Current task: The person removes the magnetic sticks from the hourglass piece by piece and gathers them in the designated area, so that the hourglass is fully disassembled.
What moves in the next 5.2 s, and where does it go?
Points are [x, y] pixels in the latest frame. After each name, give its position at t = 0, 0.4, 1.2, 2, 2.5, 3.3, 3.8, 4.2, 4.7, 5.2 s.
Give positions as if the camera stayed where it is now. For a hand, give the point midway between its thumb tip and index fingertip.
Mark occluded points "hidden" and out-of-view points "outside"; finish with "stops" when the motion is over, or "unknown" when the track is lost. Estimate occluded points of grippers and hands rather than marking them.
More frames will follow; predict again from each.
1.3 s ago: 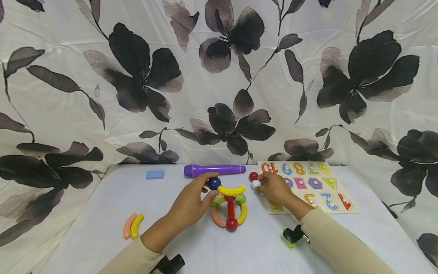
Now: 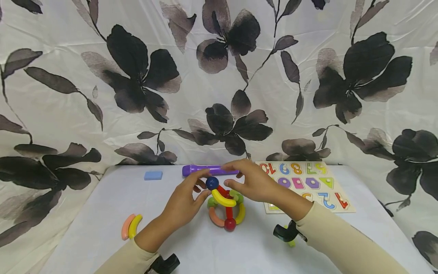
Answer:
yellow curved magnetic stick: [222, 200] [221, 201] [218, 202] [219, 200] [219, 197] [219, 197] [216, 194] [213, 194] [198, 198] [166, 206]
dark blue magnetic ball: [212, 183] [212, 184] [213, 182] [216, 178] [220, 174] stops
left hand: [204, 182] [200, 182] [199, 186] [212, 198] [218, 197] [217, 195] [216, 194] [213, 195] [197, 198] [165, 206]
right hand: [217, 176] [207, 183] [207, 184] [211, 179] [215, 175] stops

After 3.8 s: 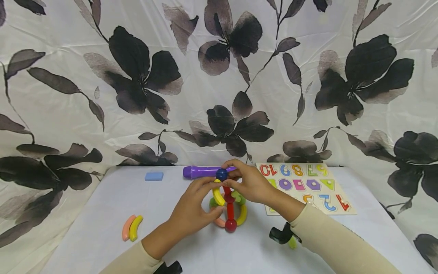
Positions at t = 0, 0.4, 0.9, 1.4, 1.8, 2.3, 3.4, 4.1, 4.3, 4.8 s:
yellow curved magnetic stick: [218, 196] [215, 195] [200, 200] [167, 207] [142, 214] [122, 221] [119, 229] stops
left hand: [217, 196] [214, 196] [198, 200] [166, 207] [142, 212] [124, 222] [124, 224] [197, 194] [210, 190] [222, 188]

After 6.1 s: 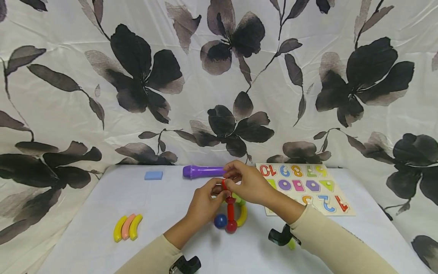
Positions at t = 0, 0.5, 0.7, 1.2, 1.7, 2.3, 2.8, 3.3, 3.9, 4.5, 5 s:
dark blue magnetic ball: [220, 221] hidden hidden hidden [255, 211] [244, 180] [244, 182] [238, 185] stops
light green magnetic stick: [236, 196] [236, 196] [236, 196] [236, 196] [236, 196] [236, 196] [236, 196] [236, 196] [238, 193] [239, 191] [251, 190]
left hand: [222, 188] [222, 189] [222, 188] [222, 188] [222, 188] [222, 188] [222, 188] [222, 189] [223, 193] [224, 197] [224, 198]

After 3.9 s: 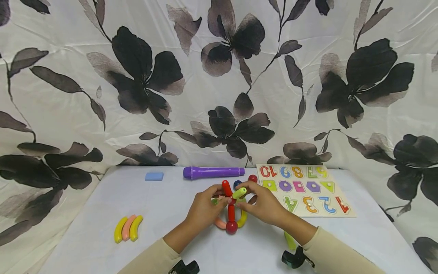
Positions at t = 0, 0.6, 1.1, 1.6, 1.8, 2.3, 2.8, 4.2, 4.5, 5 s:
light green magnetic stick: [239, 193] [240, 192] [251, 191] [284, 202] [291, 208] [298, 233] [297, 238] hidden hidden hidden
right hand: [230, 196] [229, 196] [240, 195] [273, 206] [282, 209] [289, 231] [288, 234] [225, 185] stops

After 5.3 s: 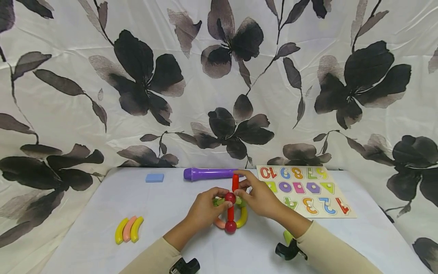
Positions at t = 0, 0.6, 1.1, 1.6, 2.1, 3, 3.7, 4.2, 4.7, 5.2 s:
red magnetic stick: [235, 183] [267, 191] [294, 205] [303, 223] [302, 237] [303, 242] hidden hidden hidden hidden
left hand: [224, 198] [223, 198] [224, 198] [224, 197] [224, 198] [222, 197] [221, 211] stops
right hand: [229, 182] [258, 190] [284, 205] [292, 223] [292, 238] [273, 214] [225, 198] [220, 199] stops

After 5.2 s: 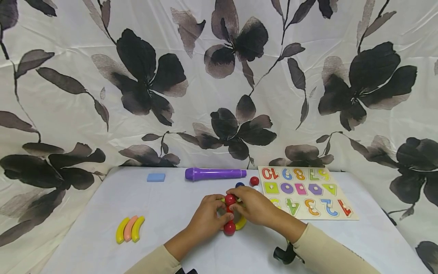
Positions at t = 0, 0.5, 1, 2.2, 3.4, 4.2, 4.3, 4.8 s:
red magnetic ball: [231, 200] [230, 200] [231, 200] [230, 199] [237, 186] [247, 177] stops
left hand: [223, 215] [223, 214] [224, 214] [222, 214] [218, 203] stops
right hand: [223, 199] [223, 199] [223, 199] [222, 200] [228, 187] [240, 176] stops

